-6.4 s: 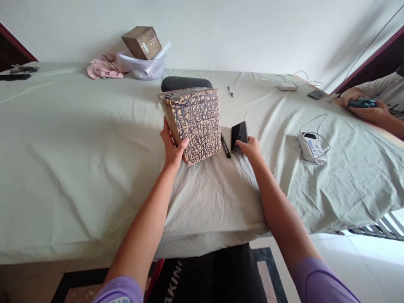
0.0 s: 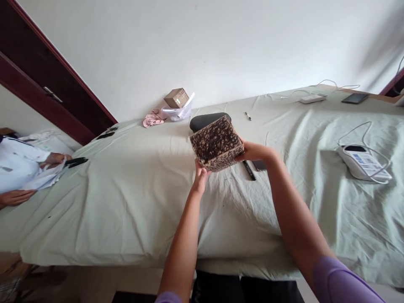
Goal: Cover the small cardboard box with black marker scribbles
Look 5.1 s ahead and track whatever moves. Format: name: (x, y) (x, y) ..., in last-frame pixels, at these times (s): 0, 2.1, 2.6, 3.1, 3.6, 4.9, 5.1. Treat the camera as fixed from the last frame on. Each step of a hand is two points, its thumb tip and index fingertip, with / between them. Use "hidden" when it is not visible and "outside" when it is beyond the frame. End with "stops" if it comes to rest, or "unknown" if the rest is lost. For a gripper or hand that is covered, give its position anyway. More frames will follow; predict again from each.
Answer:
cardboard box with black scribbles: (217, 144) (219, 151) (228, 157) (222, 156) (222, 156) (218, 158) (219, 158)
black marker: (249, 171) (249, 171) (251, 168) (252, 165) (254, 162) (231, 144) (231, 145)
left hand: (202, 166)/(202, 150) (220, 167)/(199, 150) (214, 171)/(204, 150) (210, 167)/(197, 152) stops

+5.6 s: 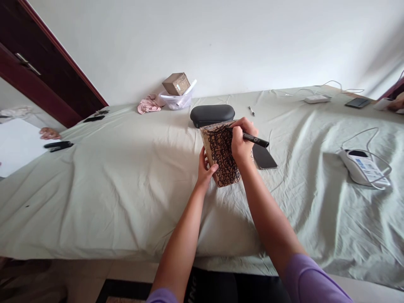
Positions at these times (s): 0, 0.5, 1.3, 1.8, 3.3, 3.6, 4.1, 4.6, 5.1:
cardboard box with black scribbles: (223, 153) (222, 150) (204, 143) (202, 142) (210, 146) stops
black marker: (251, 138) (277, 146) (248, 164) (237, 151) (250, 166) (251, 165) (246, 162) (245, 163) (248, 168)
left hand: (218, 163)/(205, 146) (214, 161)/(200, 145) (196, 157)/(190, 146) (192, 156)/(186, 145) (200, 158)/(192, 145) stops
right hand: (235, 127)/(232, 134) (262, 144)/(265, 141) (249, 168)/(245, 161) (236, 156)/(235, 153) (252, 166)/(251, 168) (252, 166)/(250, 165) (250, 165)/(245, 161) (245, 165)/(241, 158) (255, 163)/(269, 156)

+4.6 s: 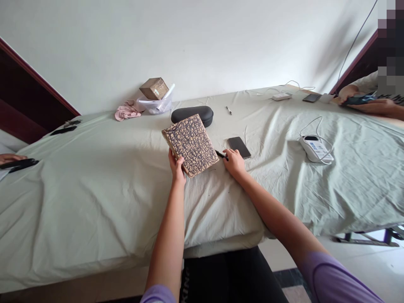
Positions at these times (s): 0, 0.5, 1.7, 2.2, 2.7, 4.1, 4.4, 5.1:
cardboard box with black scribbles: (191, 146) (191, 146) hidden hidden hidden (190, 141) (189, 140) (189, 137)
black smartphone: (239, 147) (237, 146) (179, 151) (183, 145) (188, 141) (232, 155) (232, 155) hidden
right hand: (225, 159)/(222, 153) (234, 156)/(245, 148) (184, 133)/(165, 139) (189, 127)/(167, 134) (193, 121)/(174, 129) (213, 138)/(212, 136) (200, 136)/(206, 119) (188, 147)/(201, 97)

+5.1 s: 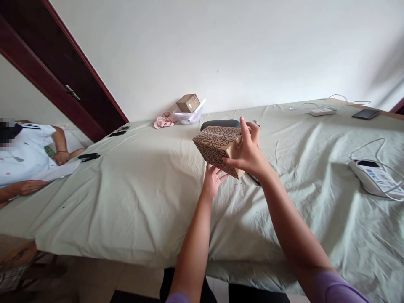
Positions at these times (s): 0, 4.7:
cardboard box with black scribbles: (220, 150) (230, 166)
left hand: (216, 163)/(215, 156) (219, 172)/(204, 158)
right hand: (220, 160)/(239, 116) (236, 172)/(226, 142)

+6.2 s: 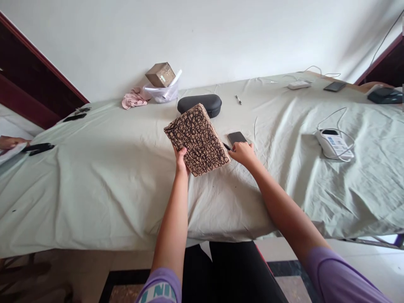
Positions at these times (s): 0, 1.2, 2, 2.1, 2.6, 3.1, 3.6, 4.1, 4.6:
cardboard box with black scribbles: (196, 140) (210, 145) (210, 145) (210, 145) (200, 141) (187, 136) (190, 137) (194, 139) (195, 140)
black marker: (227, 147) hidden (231, 123) (232, 122) (249, 143) (234, 154) (230, 153) (233, 146) (237, 137)
left hand: (185, 147)/(183, 138) (203, 148)/(191, 129) (204, 151)/(190, 132) (204, 152)/(190, 132) (192, 148)/(178, 131) (178, 146)/(171, 132) (180, 146)/(172, 131) (185, 146)/(174, 131) (186, 147)/(174, 130)

